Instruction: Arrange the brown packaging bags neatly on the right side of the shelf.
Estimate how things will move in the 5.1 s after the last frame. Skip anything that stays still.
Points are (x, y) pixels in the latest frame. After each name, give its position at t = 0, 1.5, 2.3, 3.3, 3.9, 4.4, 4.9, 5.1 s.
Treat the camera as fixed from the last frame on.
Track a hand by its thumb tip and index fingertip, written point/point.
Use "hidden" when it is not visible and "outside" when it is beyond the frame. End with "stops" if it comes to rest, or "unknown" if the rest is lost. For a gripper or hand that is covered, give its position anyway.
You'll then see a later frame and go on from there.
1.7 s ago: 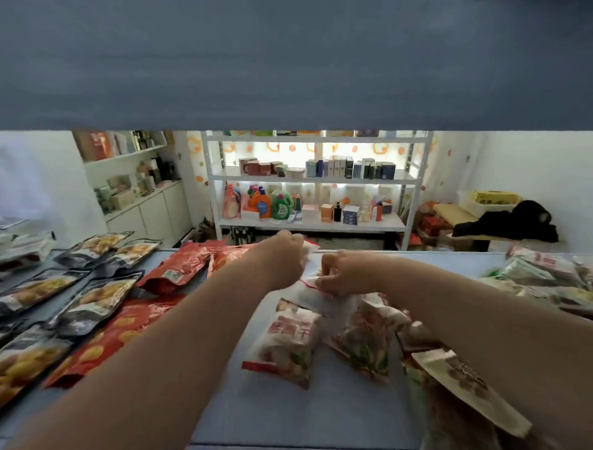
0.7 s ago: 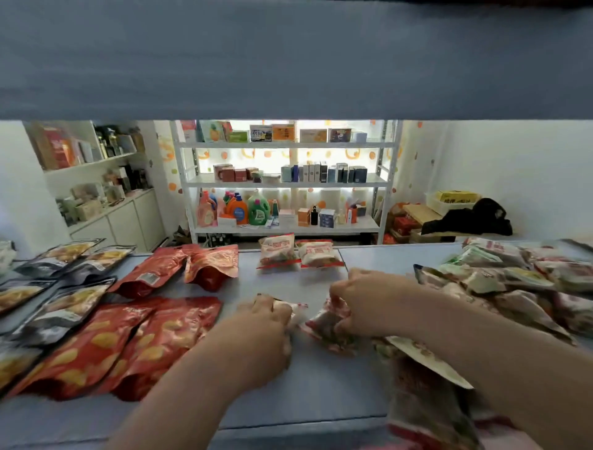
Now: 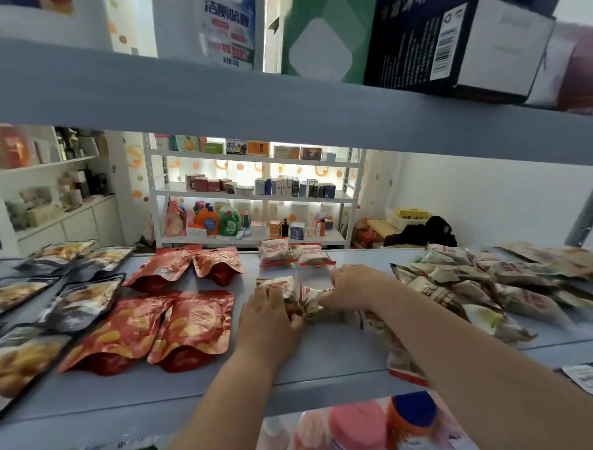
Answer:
white and red dried longan bag: (317, 302) (331, 285) stops
white and red dried longan bag: (406, 362) (417, 351) (300, 335) hidden hidden hidden hidden hidden
white and red dried longan bag: (372, 321) (372, 321) (365, 294) (360, 330) stops
brown and cream nut pouch: hidden hidden hidden hidden (455, 271) (400, 267) (387, 264) (372, 267)
brown and cream nut pouch: hidden hidden hidden hidden (506, 269) (464, 265) (443, 233) (456, 293)
left hand: (296, 312)/(279, 289) (465, 372)/(422, 319) (322, 350)/(310, 339) (349, 330)/(330, 305) (457, 273)/(448, 261) (402, 263)/(385, 257) (388, 253)/(379, 248) (372, 255)/(361, 251)
right hand: (319, 298)/(332, 283) (454, 333)/(426, 308) (376, 316)/(354, 286) (393, 346)/(378, 306) (512, 284)/(494, 264) (473, 278)/(438, 258) (439, 239)/(432, 237) (447, 286)/(426, 286)

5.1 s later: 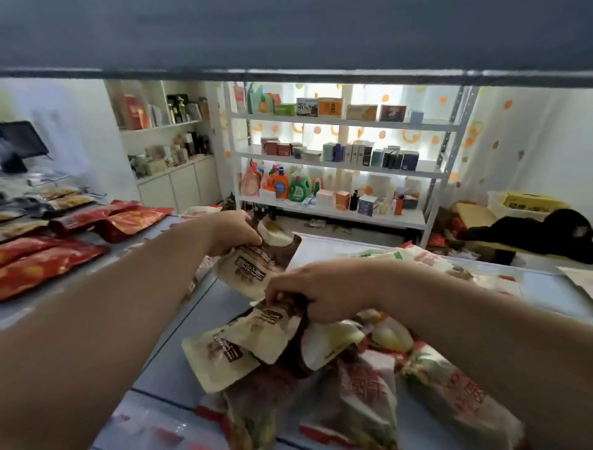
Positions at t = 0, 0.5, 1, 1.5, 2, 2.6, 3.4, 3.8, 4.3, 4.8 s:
white and red dried longan bag: (255, 408) (255, 408) (255, 408) (255, 408) (255, 408) (255, 408) (255, 408) (255, 408) (255, 408) (272, 411)
white and red dried longan bag: (357, 401) (357, 401) (357, 401) (357, 401) (357, 401) (357, 401) (357, 401) (357, 401) (357, 401) (370, 403)
brown and cream nut pouch: (258, 258) (283, 260) (286, 251) (276, 249) (277, 246) (276, 243) stops
brown and cream nut pouch: (271, 325) (315, 325) (326, 267) (313, 270) (332, 221) (310, 253) (311, 258) stops
brown and cream nut pouch: (222, 357) (222, 357) (222, 357) (222, 357) (222, 357) (222, 357) (246, 320) (245, 312) (206, 293) (112, 344)
brown and cream nut pouch: (326, 341) (326, 341) (326, 341) (326, 341) (326, 341) (326, 341) (348, 275) (347, 295) (304, 302) (283, 330)
left hand: (260, 243)/(257, 235) (286, 246)/(298, 235) (292, 251)/(297, 244) (282, 254)/(286, 238) (286, 253)/(289, 235) (291, 243)/(287, 242) (264, 324)/(246, 270) (245, 307)/(283, 303) (255, 329)/(262, 292) outside/(295, 360)
right hand: (307, 311)/(272, 301) (357, 325)/(317, 307) (346, 263)/(312, 248) (338, 282)/(316, 252) (324, 242)/(342, 225) (313, 286)/(329, 268) (353, 291)/(366, 240) (345, 291)/(367, 255) (290, 331)/(306, 299) (312, 441)/(347, 365)

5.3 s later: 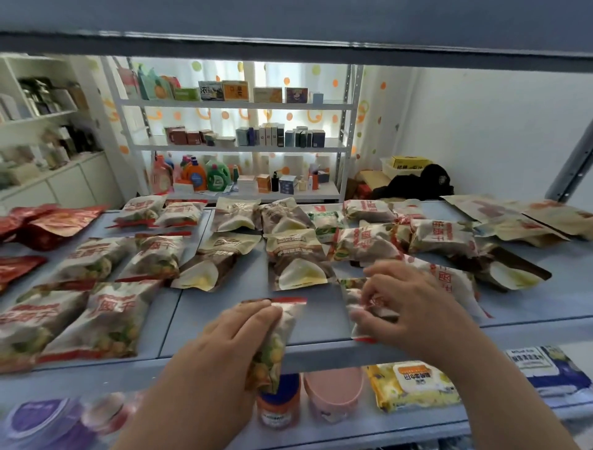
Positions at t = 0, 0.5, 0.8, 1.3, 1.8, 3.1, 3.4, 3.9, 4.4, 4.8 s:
white and red dried longan bag: (275, 339) (261, 318) (256, 320) (155, 287) (190, 285) (197, 316) stops
white and red dried longan bag: (369, 306) (368, 304) (355, 283) (207, 232) (243, 266) hidden hidden hidden (214, 233) (214, 233)
brown and cream nut pouch: (237, 215) (237, 215) (237, 215) (237, 215) (237, 215) (246, 212) (254, 209) (260, 210) stops
brown and cream nut pouch: (285, 216) (285, 216) (285, 216) (285, 216) (285, 216) hidden (278, 218) (303, 219) (315, 218) (315, 218)
brown and cream nut pouch: (216, 261) (216, 261) (216, 261) (216, 261) (216, 261) (216, 261) (216, 261) (216, 261) (247, 262) (271, 293)
brown and cream nut pouch: (298, 260) (298, 260) (298, 260) (298, 260) (298, 260) (298, 260) (298, 260) (298, 260) (345, 281) (343, 284)
left hand: (269, 365)/(289, 293) (285, 347)/(275, 277) (263, 362)/(265, 292) (170, 325)/(166, 261) (187, 309)/(198, 254) (224, 234)/(224, 224) (257, 220)/(263, 202) (274, 221)/(278, 211) (283, 295)/(304, 260) (309, 301)/(310, 258)
right hand: (353, 314)/(357, 297) (348, 313)/(342, 268) (338, 297)/(327, 251) (199, 249)/(195, 217) (238, 281)/(233, 246) (246, 220)/(242, 214) (272, 228)/(273, 209) (296, 226)/(292, 203) (338, 305)/(323, 247) (362, 246)/(355, 216)

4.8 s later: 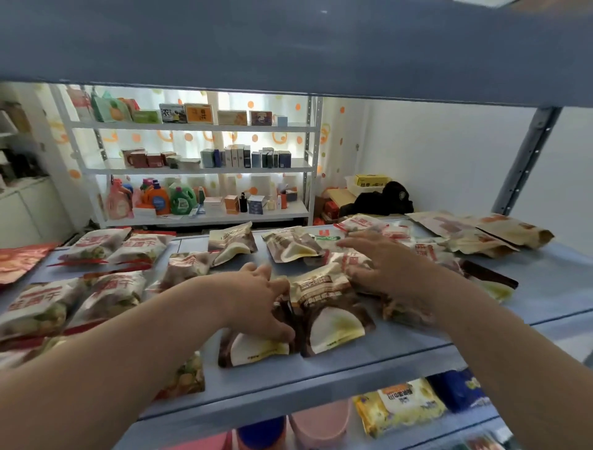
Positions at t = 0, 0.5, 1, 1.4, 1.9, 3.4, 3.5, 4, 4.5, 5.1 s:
white and red dried longan bag: (361, 224) (368, 225) (373, 216) (292, 198) (129, 232) (195, 234) stops
white and red dried longan bag: hidden (389, 220) (392, 229) (343, 217) (207, 234) (240, 232) (235, 242) (235, 240) (240, 239) (240, 239)
white and red dried longan bag: (408, 311) (408, 311) (408, 311) (408, 311) (408, 311) (408, 311) (408, 311) (408, 311) (408, 311) (444, 320)
white and red dried longan bag: (428, 254) (428, 254) (428, 254) (428, 254) (428, 254) (428, 254) (428, 254) (428, 254) (411, 258) (418, 258)
brown and cream nut pouch: (257, 334) (257, 326) (257, 321) stops
left hand: (293, 334)/(290, 287) (354, 233)/(349, 218) (369, 217)/(363, 219) (292, 191)/(285, 202) (134, 232)/(107, 235) (210, 249)/(203, 229) (210, 250)/(203, 230) (213, 249)/(204, 231) (337, 244)/(331, 236) (471, 337)/(445, 303)
right hand: (342, 273)/(332, 242) (414, 238)/(418, 204) (422, 241)/(426, 213) (363, 221)/(371, 201) (207, 238)/(215, 244) (242, 223)/(248, 232) (233, 233)/(248, 237) (224, 243)/(235, 220) (408, 244)/(402, 240) (441, 275)/(428, 235)

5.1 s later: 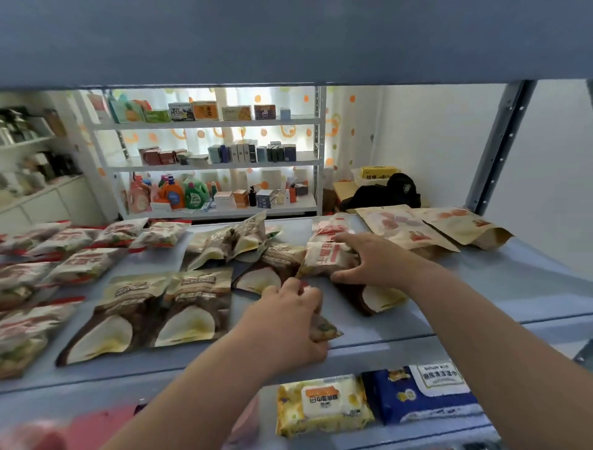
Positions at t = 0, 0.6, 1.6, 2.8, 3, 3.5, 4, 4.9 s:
white and red dried longan bag: (320, 325) (53, 348) (140, 311) (110, 320) (84, 312) hidden hidden hidden
white and red dried longan bag: (328, 256) (174, 281) (196, 266) (131, 271) (133, 275) stops
brown and cream nut pouch: (209, 248) (209, 248) (209, 248) (209, 248) (209, 248) (215, 249) (218, 247) (205, 230)
brown and cream nut pouch: (252, 236) (252, 236) (252, 236) (252, 236) (252, 236) (249, 236) (281, 228) (254, 232)
left hand: (329, 346)/(318, 306) (67, 390)/(53, 329) (126, 340)/(135, 296) (131, 372)/(132, 321) (137, 340)/(137, 274) (220, 247)/(229, 233) (227, 250)/(229, 229) (247, 244)/(249, 222)
right hand: (330, 276)/(333, 232) (173, 298)/(187, 268) (186, 279)/(191, 261) (113, 277)/(123, 256) (127, 261)/(119, 242) (240, 236)/(263, 237) (279, 223)/(283, 220) (261, 238)/(265, 230)

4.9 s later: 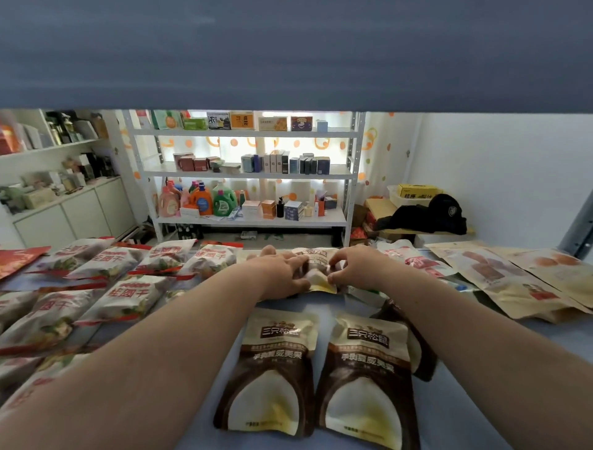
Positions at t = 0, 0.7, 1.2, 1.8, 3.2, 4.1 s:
brown and cream nut pouch: (259, 260) (261, 275) stops
brown and cream nut pouch: (271, 371) (280, 349) (254, 355) (262, 369) stops
brown and cream nut pouch: (367, 379) (366, 387) (324, 353) (339, 341) stops
brown and cream nut pouch: (412, 334) (412, 334) (412, 334) (427, 329) (404, 336) (432, 398)
brown and cream nut pouch: (457, 362) (457, 362) (457, 362) (515, 379) (420, 259) (374, 273)
small green and white packet: hidden (372, 276) (372, 276) (372, 276) (372, 276) (440, 288)
left hand: (310, 282)/(308, 254) (312, 401)/(301, 354) (297, 424)/(289, 351) (423, 345)/(415, 307) (417, 317)/(399, 283) (479, 348)/(458, 289)
right hand: (327, 277)/(328, 265) (346, 395)/(338, 331) (321, 384)/(309, 326) (486, 375)/(513, 339) (412, 235)/(414, 245) (448, 277)/(439, 257)

